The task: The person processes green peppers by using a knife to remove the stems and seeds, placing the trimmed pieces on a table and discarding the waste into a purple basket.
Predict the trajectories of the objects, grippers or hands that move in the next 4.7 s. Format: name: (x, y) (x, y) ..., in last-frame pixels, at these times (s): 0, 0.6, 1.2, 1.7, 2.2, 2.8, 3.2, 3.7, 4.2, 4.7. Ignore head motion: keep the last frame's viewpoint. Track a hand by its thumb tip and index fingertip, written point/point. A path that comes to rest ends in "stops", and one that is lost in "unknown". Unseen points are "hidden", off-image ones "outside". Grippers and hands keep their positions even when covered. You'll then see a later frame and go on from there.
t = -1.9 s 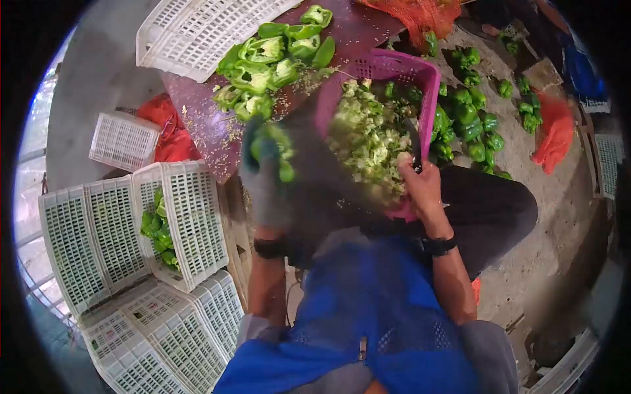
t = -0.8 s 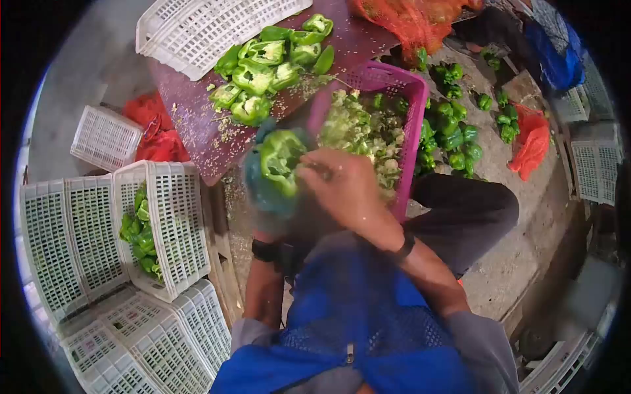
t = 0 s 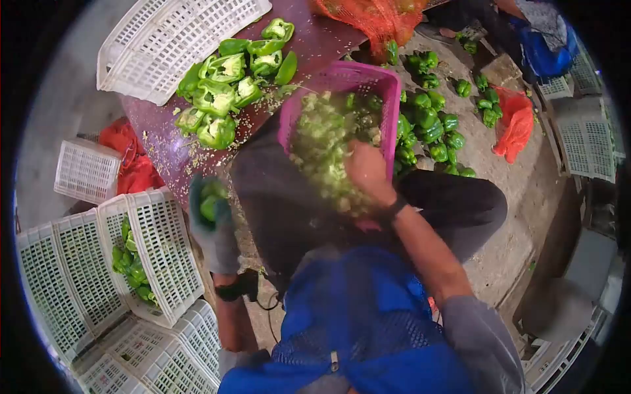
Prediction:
curved dark knife: (324, 147) (342, 109) (354, 86) (377, 145) (365, 186) (390, 159) (393, 157) (402, 165) (383, 158) (340, 203)
green pepper half: (211, 201) (122, 240) hidden hidden hidden hidden hidden hidden hidden hidden
green bell pepper: (350, 101) (346, 105) (343, 108) (332, 167) (327, 203) (338, 208) (334, 210) (342, 210) (332, 204) (320, 205)
left hand: (219, 198)/(201, 177) (124, 242)/(106, 237) (249, 182)/(242, 164) (343, 193)/(344, 164) (323, 203)/(322, 184) (330, 227)/(339, 199) (328, 228)/(323, 205) (328, 224)/(327, 196) (336, 224)/(327, 186) (329, 218)/(333, 196)
right hand: (349, 156)/(354, 154) (349, 105)/(350, 93) (345, 107)/(353, 98) (354, 190)/(353, 152) (341, 229)/(347, 194) (358, 191)/(362, 171) (371, 187)/(366, 175) (378, 198)/(374, 180) (366, 181)/(367, 169) (335, 217)/(343, 203)

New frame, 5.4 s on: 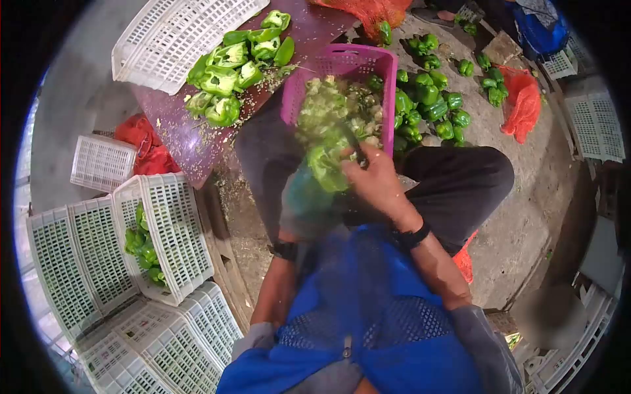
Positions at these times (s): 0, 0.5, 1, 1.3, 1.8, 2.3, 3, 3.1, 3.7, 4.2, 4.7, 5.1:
curved dark knife: (354, 145) (336, 172) (350, 155) (368, 144) (364, 135) (359, 133) (336, 134) (332, 129) (275, 164) (313, 153) (314, 149) (328, 142)
green bell pepper: (328, 165) (330, 157) (330, 173) (319, 193) (162, 151) (193, 151) (132, 227) (122, 245) hidden hidden hidden hidden
green pepper piece: hidden hidden hidden hidden (339, 147) (339, 147) (339, 147) (339, 147) (295, 163) (302, 162) (309, 165) (305, 174)
left hand: (342, 192)/(339, 164) (332, 176)/(330, 158) (336, 176)/(336, 150) (322, 192)/(321, 172) (170, 147)/(159, 140) (196, 151)/(188, 143) (130, 227)/(122, 217) (114, 247)/(105, 253) (283, 187)/(273, 160) (293, 178)/(284, 149) (304, 175)/(296, 151) (298, 176)/(304, 154)
right hand: (344, 158)/(347, 152) (333, 177)/(334, 168) (348, 168)/(346, 144) (366, 152)/(371, 141) (361, 155)/(368, 148) (354, 153)/(360, 144) (329, 162)/(329, 153) (325, 163)/(327, 152) (279, 194)/(277, 175) (299, 177)/(311, 168) (303, 171)/(322, 150) (310, 171)/(317, 159)

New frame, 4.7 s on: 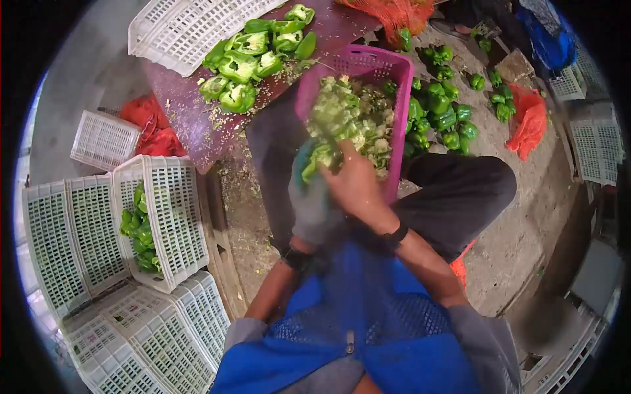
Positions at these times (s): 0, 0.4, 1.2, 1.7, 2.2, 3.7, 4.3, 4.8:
curved dark knife: (331, 144) (345, 138) (357, 145) (351, 142) (359, 138) (367, 144) (382, 136) (365, 148)
green pepper piece: (319, 161) (314, 169) (309, 175) (317, 167) (331, 170) (326, 155) (324, 156) (298, 146)
left hand: (321, 168)/(314, 144) (314, 168)/(320, 148) (318, 177)/(313, 158) (331, 174)/(324, 154) (350, 180)/(342, 153) (326, 154)/(328, 133) (323, 144)/(328, 128) (294, 128)/(306, 114)
right hand: (318, 164)/(338, 146) (325, 165)/(331, 154) (349, 175)/(338, 162) (335, 161)/(344, 160) (351, 161)/(353, 158) (348, 159)/(354, 162) (368, 154)/(367, 152) (369, 164)/(369, 164)

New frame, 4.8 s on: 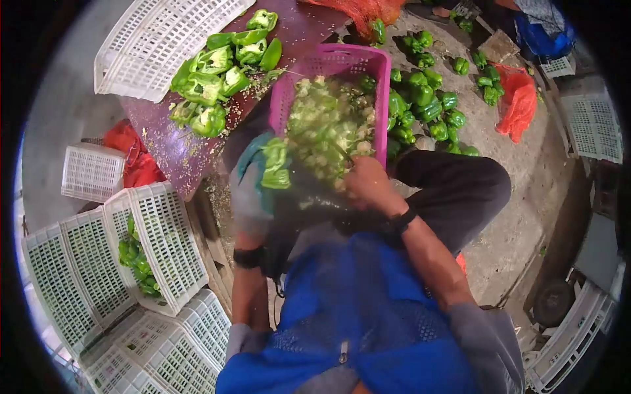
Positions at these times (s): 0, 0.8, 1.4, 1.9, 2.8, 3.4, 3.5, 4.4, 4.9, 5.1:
curved dark knife: (345, 157) (420, 65) (456, 93) (454, 98) (355, 140) hidden hidden hidden hidden hidden
green pepper piece: (275, 164) (126, 226) hidden hidden hidden hidden hidden hidden hidden hidden
green bell pepper: (367, 84) (367, 84) (368, 82) (369, 81) (325, 133) (293, 152) (287, 151) (224, 134) (223, 108) (225, 106)
left hand: (261, 157)/(272, 138) (149, 181)/(137, 162) (362, 77)/(360, 83) (368, 90)/(364, 81) (297, 127)/(325, 121) (283, 143)/(295, 137) (278, 143)/(288, 136) (228, 130)/(217, 124) (215, 114)/(221, 105) (222, 108)/(226, 99)
right hand: (350, 173)/(351, 172) (414, 89)/(411, 83) (449, 110)/(441, 97) (448, 111)/(442, 101) (354, 158)/(363, 126) (314, 175)/(323, 131) (309, 174)/(319, 129) (257, 150)/(246, 107) (236, 109)/(237, 97) (233, 99)/(241, 90)

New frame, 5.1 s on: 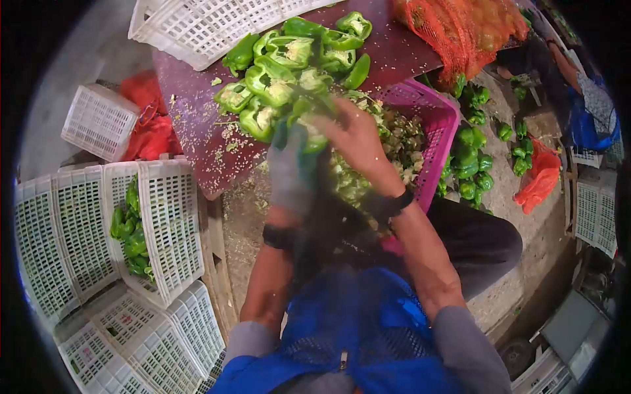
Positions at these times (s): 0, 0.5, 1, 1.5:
curved dark knife: hidden (335, 89) (417, 49) hidden
green bell pepper: (311, 128) (317, 128) (334, 161) (350, 192)
small green pepper half: hidden hidden (388, 61) (417, 40)
left hand: (304, 126)/(307, 113) (328, 137)/(321, 129) (338, 159)/(336, 141) (363, 201)/(352, 161)
right hand: (317, 119)/(324, 107) (342, 112)/(341, 110) (398, 68)/(401, 73) (372, 204)/(361, 180)

